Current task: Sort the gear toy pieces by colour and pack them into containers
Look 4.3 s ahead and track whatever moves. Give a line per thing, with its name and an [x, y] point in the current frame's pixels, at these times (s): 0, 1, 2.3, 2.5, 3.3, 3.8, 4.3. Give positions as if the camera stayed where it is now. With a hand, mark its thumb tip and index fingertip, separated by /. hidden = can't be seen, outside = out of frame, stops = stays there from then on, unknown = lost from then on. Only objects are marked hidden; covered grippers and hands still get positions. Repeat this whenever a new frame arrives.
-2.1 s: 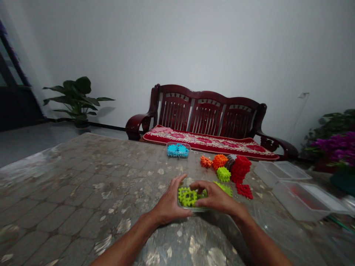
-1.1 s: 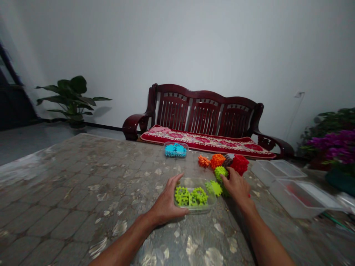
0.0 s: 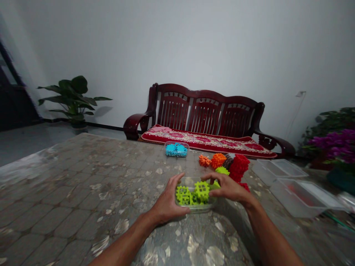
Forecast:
right hand: [210, 196]/[201, 181] [209, 192]/[199, 189] [207, 188]/[197, 183] [207, 191]/[197, 186] [207, 192]/[199, 186] [226, 171]/[222, 162] [224, 174]/[226, 167]

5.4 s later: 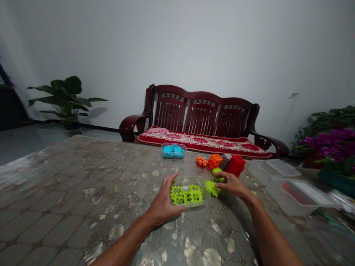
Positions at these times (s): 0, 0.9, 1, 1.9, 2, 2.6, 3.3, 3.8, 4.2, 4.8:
green square lattice piece: [217, 173] [216, 172] [213, 176] [193, 191] [195, 192] hidden hidden hidden hidden hidden
green square lattice piece: hidden hidden hidden [218, 172] [215, 170] [179, 193] [179, 193] [179, 193] hidden hidden
right hand: [217, 184]/[213, 176] [217, 175]/[217, 168] [216, 181]/[213, 173] [219, 174]/[220, 168] [215, 173]/[215, 167] [207, 177]/[203, 172] [218, 180]/[219, 172] [217, 186]/[217, 171] [222, 179]/[222, 174] [218, 178]/[219, 168]

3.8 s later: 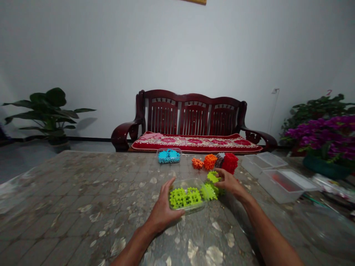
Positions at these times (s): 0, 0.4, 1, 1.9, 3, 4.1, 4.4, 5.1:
green square lattice piece: [214, 177] [214, 176] [213, 173] [195, 195] [196, 197] hidden hidden hidden
green square frame piece: hidden hidden hidden [215, 176] [213, 176] [189, 191] [189, 191] hidden
green round gear: [209, 191] [209, 191] [209, 191] [209, 191] [209, 191] [209, 191] [207, 192] [194, 185]
right hand: [214, 185]/[213, 170] [218, 177]/[218, 173] [214, 177]/[215, 168] [206, 189]/[196, 188] [216, 178]/[217, 171] [210, 186]/[205, 178] [214, 199]/[207, 183] [202, 192]/[194, 177]

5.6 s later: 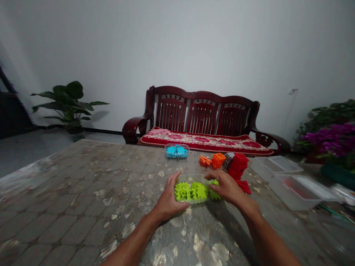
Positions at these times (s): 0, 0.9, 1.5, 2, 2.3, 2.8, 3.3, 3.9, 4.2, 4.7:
green round gear: hidden [217, 185] [186, 192] [184, 189] [183, 188] [183, 188] [183, 187] [183, 186] [183, 187] hidden
green round gear: hidden hidden hidden [219, 188] [217, 188] [218, 183] [231, 212] [232, 212] [224, 192] [196, 188]
left hand: [185, 204]/[181, 172] [184, 203]/[180, 172] [190, 210]/[182, 172] [188, 206]/[180, 171] [188, 205]/[179, 171] [187, 208]/[180, 171] [187, 205]/[180, 172] stops
right hand: [212, 186]/[204, 178] [224, 187]/[216, 177] [195, 196]/[186, 181] [220, 189]/[213, 177] [222, 194]/[216, 185] [223, 185]/[215, 175] [229, 190]/[222, 185] [234, 220]/[227, 203] [227, 191]/[226, 191] [205, 191]/[193, 183]

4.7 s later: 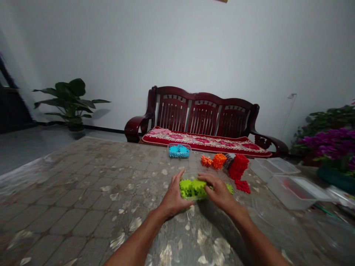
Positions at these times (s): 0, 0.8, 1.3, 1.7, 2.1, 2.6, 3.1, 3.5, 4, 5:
green round gear: [199, 186] [193, 189] [189, 188] [189, 188] [189, 187] [189, 188] hidden hidden hidden hidden
green round gear: hidden hidden hidden [221, 186] [221, 202] stops
green round gear: hidden hidden hidden hidden hidden [226, 187] [208, 184] [203, 190] [206, 190] [206, 188]
green flat toothed piece: hidden hidden hidden hidden [215, 182] [215, 182] [215, 182] [215, 182] [215, 182] [211, 174]
right hand: [207, 189]/[196, 181] [202, 183]/[194, 180] [223, 192]/[222, 182] [229, 184]/[223, 179] [226, 185]/[218, 182] [231, 192]/[226, 186] [213, 186]/[206, 172] [204, 185]/[200, 185] [215, 174]/[210, 173] [213, 181]/[209, 169]

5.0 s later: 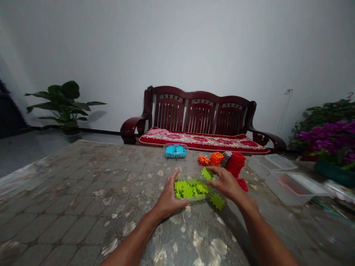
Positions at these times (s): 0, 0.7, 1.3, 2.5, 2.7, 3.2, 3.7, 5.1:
green round gear: [217, 201] [217, 201] [217, 201] [217, 201] [217, 201] [217, 201] [217, 201] [213, 182]
green flat toothed piece: [207, 174] [198, 185] [199, 185] [199, 184] [199, 184] hidden hidden hidden
green solid square piece: hidden hidden [215, 180] [216, 183] [216, 173] [183, 188] stops
right hand: [209, 181]/[206, 169] [206, 183]/[203, 180] [213, 184]/[212, 177] [218, 188]/[217, 180] [216, 179]/[216, 170] [189, 191]/[184, 183] [196, 175]/[193, 175] [216, 189]/[209, 173]

